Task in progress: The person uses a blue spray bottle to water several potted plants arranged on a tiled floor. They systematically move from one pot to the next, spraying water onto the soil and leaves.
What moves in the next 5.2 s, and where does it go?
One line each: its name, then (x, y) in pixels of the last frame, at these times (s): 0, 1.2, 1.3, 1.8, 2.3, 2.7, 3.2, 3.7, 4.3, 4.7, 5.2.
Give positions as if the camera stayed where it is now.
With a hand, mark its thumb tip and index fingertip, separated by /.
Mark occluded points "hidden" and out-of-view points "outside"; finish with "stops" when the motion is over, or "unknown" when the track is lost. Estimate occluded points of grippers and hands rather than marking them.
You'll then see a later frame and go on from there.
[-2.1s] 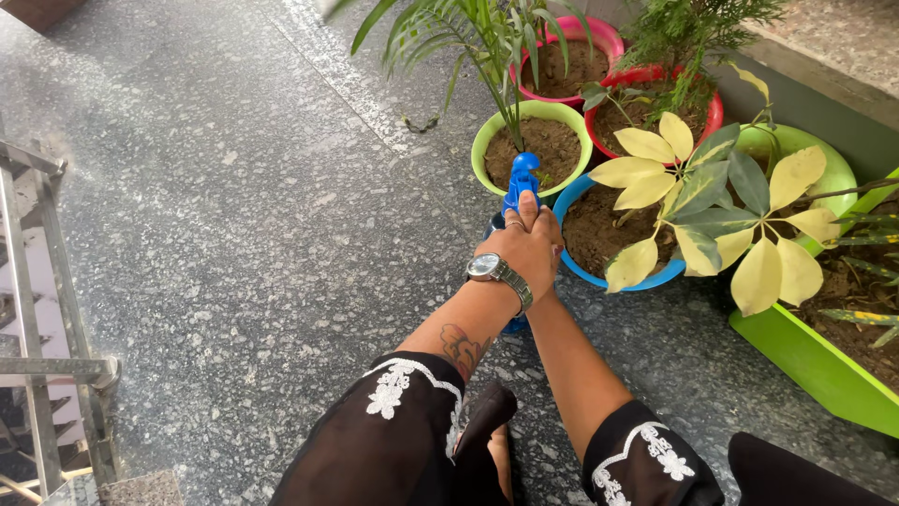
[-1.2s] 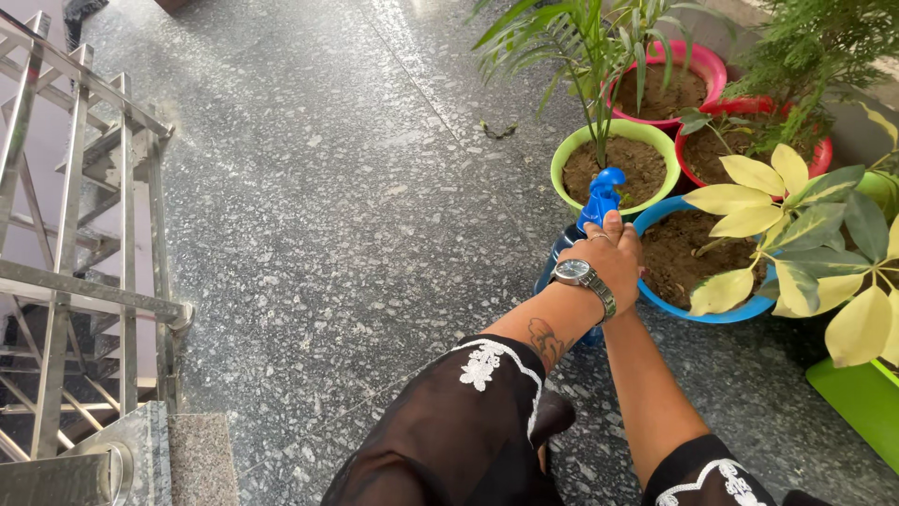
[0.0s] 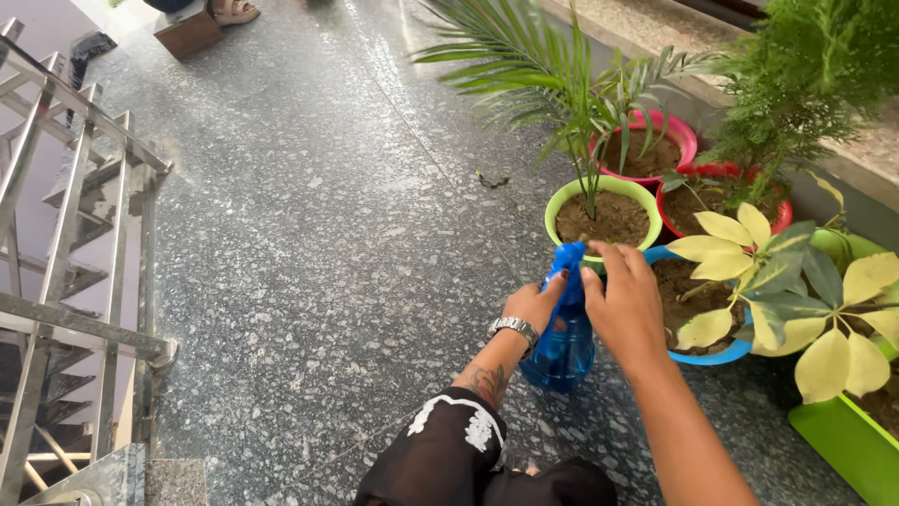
blue pump spray bottle: (563, 316) (567, 311) (567, 310) (570, 313) (570, 315) (559, 308) (549, 292) (546, 296) (558, 292) stops
left hand: (563, 274)/(546, 301) (560, 278)/(551, 299) (559, 279)/(552, 300) (562, 286)/(551, 305) (562, 285)/(554, 308) (543, 288)/(550, 312) (537, 295)/(547, 322) (510, 283)/(543, 313) (525, 278)/(549, 299) (522, 278)/(541, 293) (519, 273)/(545, 293)
right hand: (589, 275)/(597, 250) (615, 201)/(632, 176) (623, 196)/(640, 172) (639, 202)/(648, 180) (626, 215)/(637, 188) (556, 274)/(562, 257) (543, 265)/(548, 240) (535, 277)/(542, 256) (561, 250)/(567, 222) (551, 268)/(548, 246) (545, 265)/(550, 240)

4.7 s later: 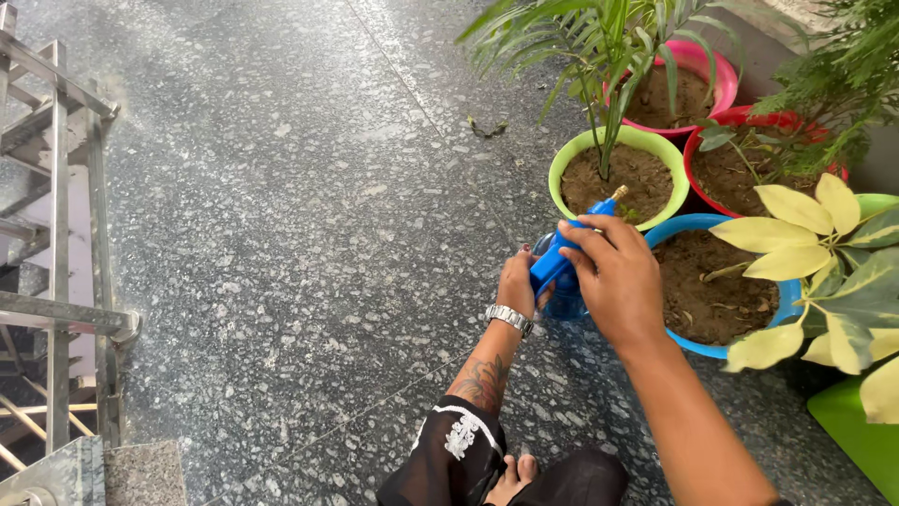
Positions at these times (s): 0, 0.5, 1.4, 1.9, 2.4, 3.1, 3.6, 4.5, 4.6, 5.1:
right hand: (563, 247)/(561, 220) (556, 244)/(564, 214) (593, 221)/(609, 196) (585, 215)/(600, 185) (588, 198)/(602, 175) (572, 194)/(586, 183) (585, 168)/(605, 137) (555, 231)/(564, 210) (556, 234)/(566, 209) (565, 232)/(571, 212)

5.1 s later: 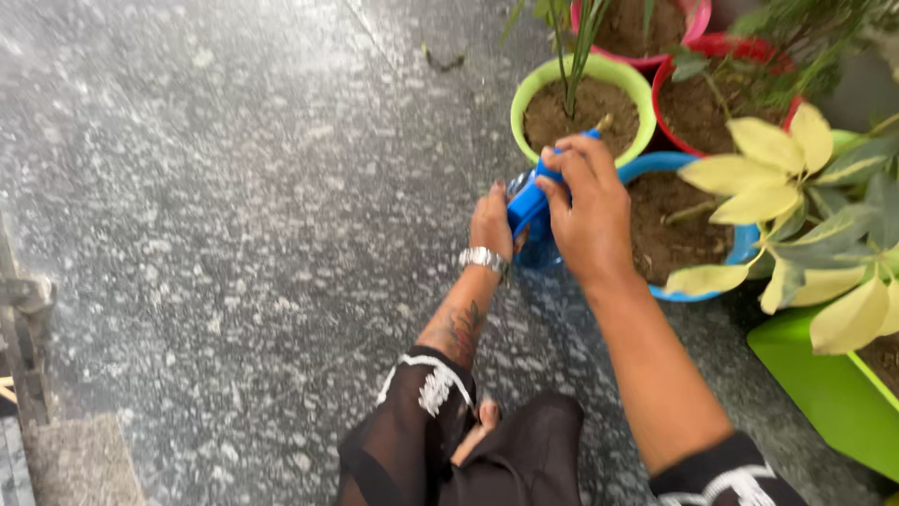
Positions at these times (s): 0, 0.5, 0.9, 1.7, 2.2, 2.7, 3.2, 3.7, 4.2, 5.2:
blue pump spray bottle: (537, 211) (541, 215) (548, 212) stops
left hand: (505, 191)/(510, 199) (501, 188)/(521, 212) (502, 185)/(523, 216) (571, 161)/(573, 187) (575, 158)/(569, 193) (570, 161)/(565, 193) (560, 158)/(562, 199) (555, 157)/(563, 190) (542, 157)/(550, 210) (542, 159)/(552, 208)
right hand: (538, 176)/(546, 153) (547, 159)/(553, 134) (587, 186)/(624, 165) (587, 167)/(562, 188) (584, 171)/(564, 186) (580, 175)/(568, 193) (576, 169)/(563, 198) (575, 170)/(562, 200) (582, 168)/(556, 194) (568, 178)/(554, 192)

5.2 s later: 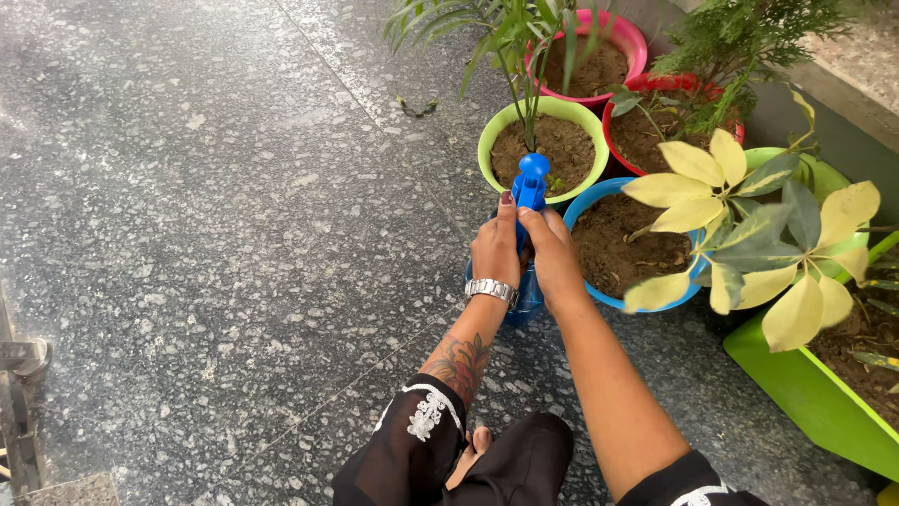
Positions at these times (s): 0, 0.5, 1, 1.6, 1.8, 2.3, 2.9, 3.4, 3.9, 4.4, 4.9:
blue pump spray bottle: (520, 242) (520, 240) (522, 242) (522, 244) (522, 245) (520, 242) (519, 244) (521, 246) (526, 262) (552, 310) (550, 331)
left hand: (502, 195)/(519, 237) (507, 198)/(520, 237) (511, 196)/(524, 230) (506, 202)/(521, 235) (508, 204)/(523, 232) (504, 202)/(520, 236) (501, 203)/(518, 238) (511, 213)/(521, 240) (585, 201)/(553, 253) (631, 268)/(578, 290) (626, 275)/(583, 302)
right hand: (526, 210)/(516, 224) (525, 215)/(514, 222) (531, 210)/(524, 233) (532, 215)/(528, 232) (531, 217)/(532, 229) (529, 217)/(530, 233) (527, 218)/(531, 231) (531, 229)/(530, 242) (603, 220)/(571, 248) (617, 282)/(594, 290) (622, 288)/(602, 298)

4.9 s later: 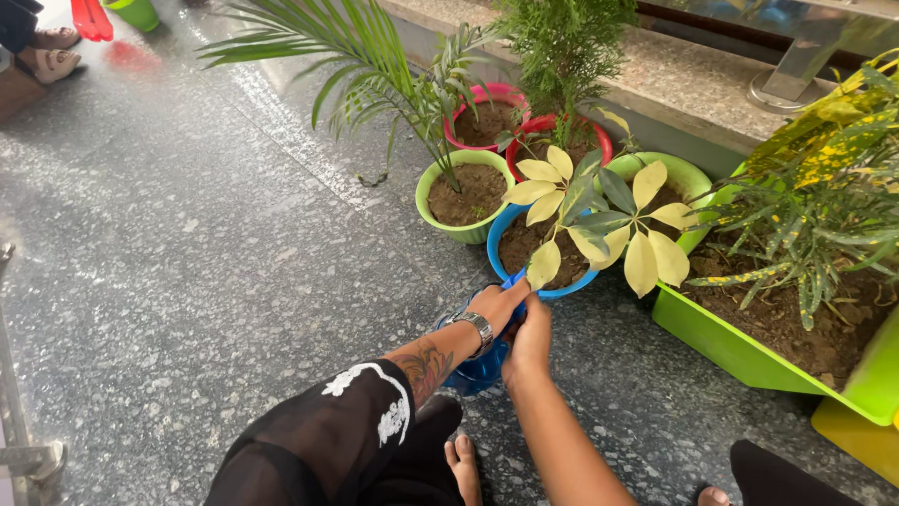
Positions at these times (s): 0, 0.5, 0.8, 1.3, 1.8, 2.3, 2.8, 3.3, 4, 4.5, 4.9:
blue pump spray bottle: (485, 337) (497, 335) (498, 340) (496, 340) (497, 335) (500, 334) (493, 337) (487, 336) (493, 346) (507, 340) (509, 343)
left hand: (532, 278)/(514, 311) (533, 279)/(525, 301) (530, 280)/(530, 311) (532, 281)/(529, 310) (534, 283)/(525, 304) (541, 284)/(527, 310) (542, 294)/(544, 297) (538, 285)/(527, 308) (544, 301)/(551, 293) (542, 299)/(552, 286) (551, 290)/(557, 296)
right hand: (530, 288)/(517, 300) (542, 287)/(531, 302) (536, 288)/(528, 301) (540, 289)/(526, 299) (543, 288)/(527, 297) (544, 288)/(529, 295) (540, 289)/(529, 300) (543, 290)/(527, 294) (547, 290)/(527, 291) (548, 289)/(530, 291) (556, 286)/(537, 285)

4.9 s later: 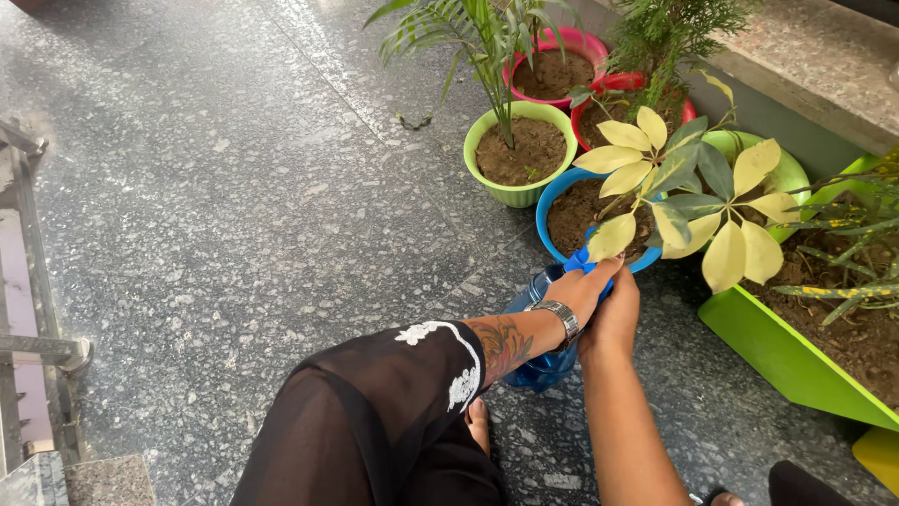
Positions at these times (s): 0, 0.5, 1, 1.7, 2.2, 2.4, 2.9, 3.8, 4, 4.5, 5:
blue pump spray bottle: (558, 312) (555, 315) (558, 326) (557, 323) (564, 322) (582, 312) (594, 310) (598, 319) (607, 316) (616, 343) (715, 424)
left hand: (618, 262)/(615, 269) (621, 263)/(590, 291) (625, 262)/(589, 289) (625, 262)/(589, 297) (636, 265)/(593, 295) (645, 271)/(610, 305) (662, 277)/(620, 310) (649, 278)/(608, 300) (652, 277)/(622, 306) (686, 303)/(636, 312) (853, 401)/(805, 404)
right hand: (621, 259)/(599, 255) (626, 259)/(599, 254) (620, 263)/(598, 263) (618, 268)/(595, 267) (623, 269)/(606, 277) (630, 271)/(618, 276) (649, 278)/(632, 285) (646, 280)/(626, 285) (647, 279)/(629, 286) (678, 300)/(650, 311) (824, 382)/(773, 370)

